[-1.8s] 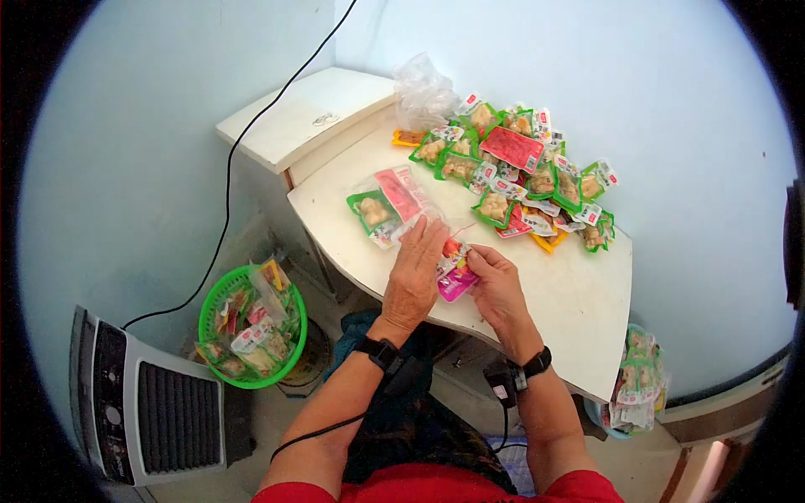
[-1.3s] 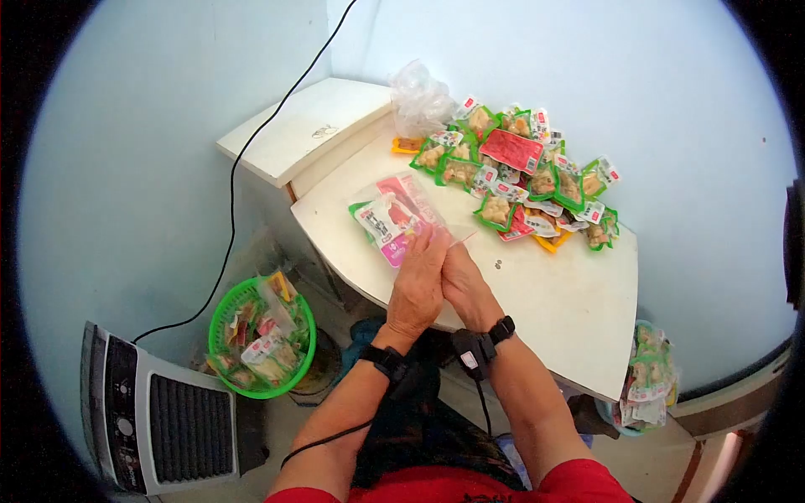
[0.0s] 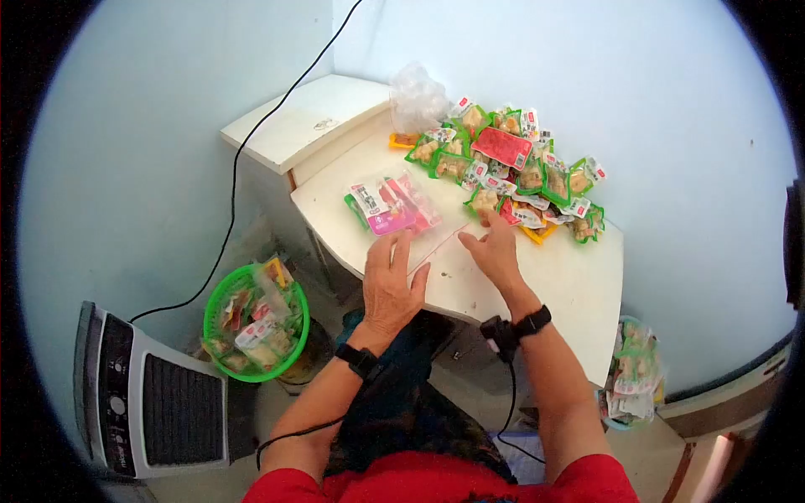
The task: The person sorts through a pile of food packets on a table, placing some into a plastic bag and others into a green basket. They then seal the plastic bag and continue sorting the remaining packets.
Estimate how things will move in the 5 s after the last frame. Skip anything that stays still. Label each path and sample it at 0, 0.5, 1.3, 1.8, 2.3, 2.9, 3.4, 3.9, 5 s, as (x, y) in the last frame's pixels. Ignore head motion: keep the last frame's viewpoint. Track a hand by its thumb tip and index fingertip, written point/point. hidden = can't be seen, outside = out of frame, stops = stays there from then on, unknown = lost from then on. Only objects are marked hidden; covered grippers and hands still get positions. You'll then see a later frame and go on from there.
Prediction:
clear zip bag with snack packets: (402, 214) (396, 214) (385, 333) (360, 479) (368, 501) outside outside outside outside
left hand: (423, 268)/(410, 231) (400, 270)/(402, 247) (288, 268)/(287, 265) (294, 447)/(289, 447) (365, 482)/(354, 453) (370, 483)/(366, 481) (300, 493)/(291, 489) outside/(297, 500) (378, 497)/(375, 493)
right hand: (466, 233)/(481, 213) (465, 227)/(459, 217) (468, 248)/(474, 253) (419, 430)/(425, 426) (415, 458)/(414, 454) (411, 473)/(412, 466) (408, 482)/(409, 479) (419, 497)/(417, 491) (423, 499)/(424, 491)

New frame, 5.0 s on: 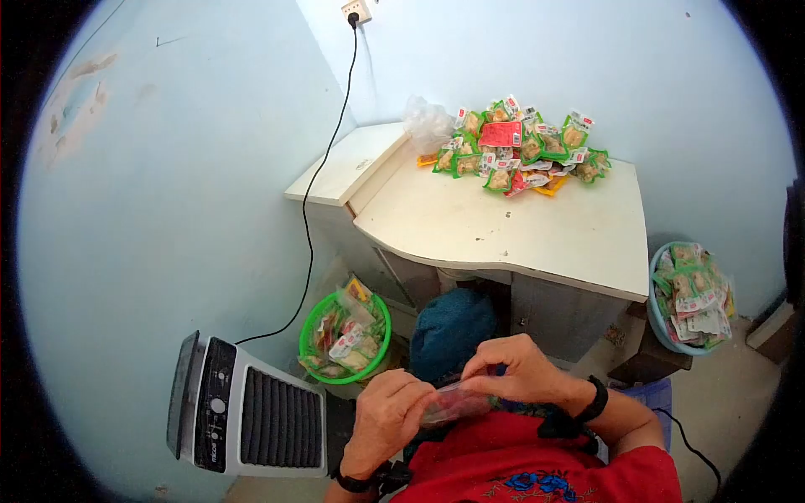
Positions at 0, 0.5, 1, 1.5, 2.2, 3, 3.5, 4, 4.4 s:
clear zip bag with snack packets: (453, 402) (450, 393) (442, 392) (446, 395) (402, 354) (356, 323) (355, 321) (356, 318) (353, 314)
left hand: (433, 398)/(428, 391) (422, 388)/(419, 385) (431, 370)/(431, 368) (444, 385)/(444, 381) (350, 377)/(394, 352) (368, 335)/(362, 327) (381, 326)/(372, 320) (383, 323)/(359, 307) (400, 220)/(384, 213)
right hand: (466, 387)/(467, 380) (469, 422)/(439, 385) (470, 417)/(450, 401) (480, 408)/(460, 359) (430, 348)/(425, 348) (430, 348)/(424, 351) (430, 345)/(424, 350) (435, 348)/(429, 349) (472, 256)/(466, 252)

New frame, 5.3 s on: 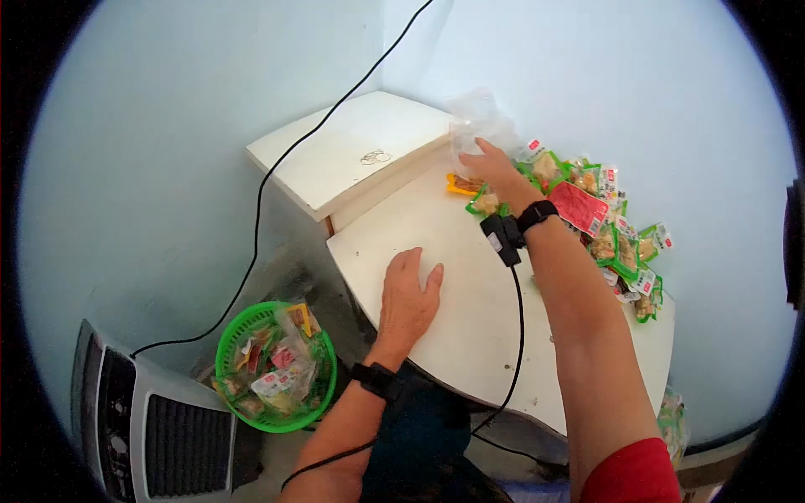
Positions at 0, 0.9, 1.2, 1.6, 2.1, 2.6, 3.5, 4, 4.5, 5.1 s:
empty clear zip bag: (475, 136) (556, 309) (528, 350) (514, 352) (514, 342) (499, 320) (499, 318) (490, 313) (521, 315) (526, 304)
left hand: (438, 271)/(417, 251) (430, 264)/(419, 256) (447, 274)/(452, 271) (469, 297)/(469, 299) (459, 294)/(454, 316) (421, 297)/(417, 306) (445, 309)/(421, 289) (408, 294)/(399, 287) (541, 372)/(545, 353) (527, 343)/(523, 347)
right hand: (459, 155)/(473, 144) (572, 322)/(570, 276) (559, 348)/(545, 308) (563, 339)/(547, 322) (569, 325)/(557, 314) (564, 309)/(562, 294) (558, 312)/(558, 296) (552, 314)/(554, 297) (551, 311)/(555, 295) (565, 316)/(557, 287)

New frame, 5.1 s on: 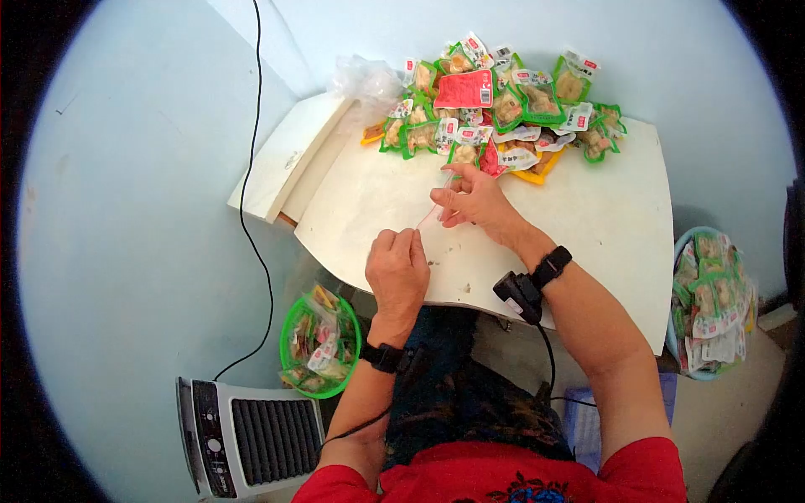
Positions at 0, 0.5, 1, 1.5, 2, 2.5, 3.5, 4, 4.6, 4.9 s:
empty clear zip bag: (392, 204) (393, 200) (384, 195) (402, 216) (401, 218) (403, 211) (419, 194) (395, 195) (387, 200) (387, 199)
left hand: (415, 236)/(412, 241) (406, 229)/(403, 231) (396, 222)/(393, 218) (409, 245)/(389, 223) (409, 254)/(408, 244) (419, 256)/(429, 241) (414, 247)/(432, 224) (371, 228)/(373, 197) (384, 239)/(375, 203) (383, 237)/(371, 201)
right hand: (432, 197)/(443, 173) (441, 206)/(443, 194) (427, 210)/(427, 193) (427, 246)/(398, 226) (432, 256)/(414, 253) (429, 250)/(418, 246) (411, 226)/(416, 229) (420, 205)/(433, 217) (603, 128)/(625, 128) (582, 140)/(601, 131)

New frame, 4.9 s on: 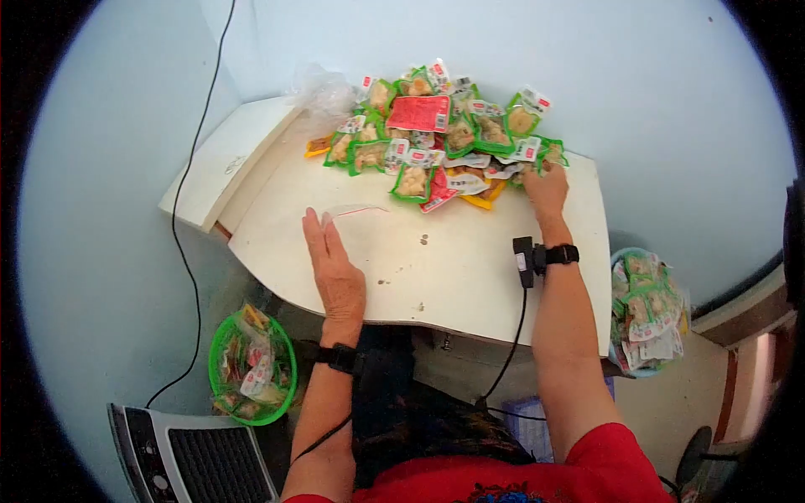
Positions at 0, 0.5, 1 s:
green-edged snack packet: (528, 176) (480, 228) (476, 235)
right hand: (528, 170)/(545, 163) (482, 239)/(512, 254) (490, 240)/(501, 197)

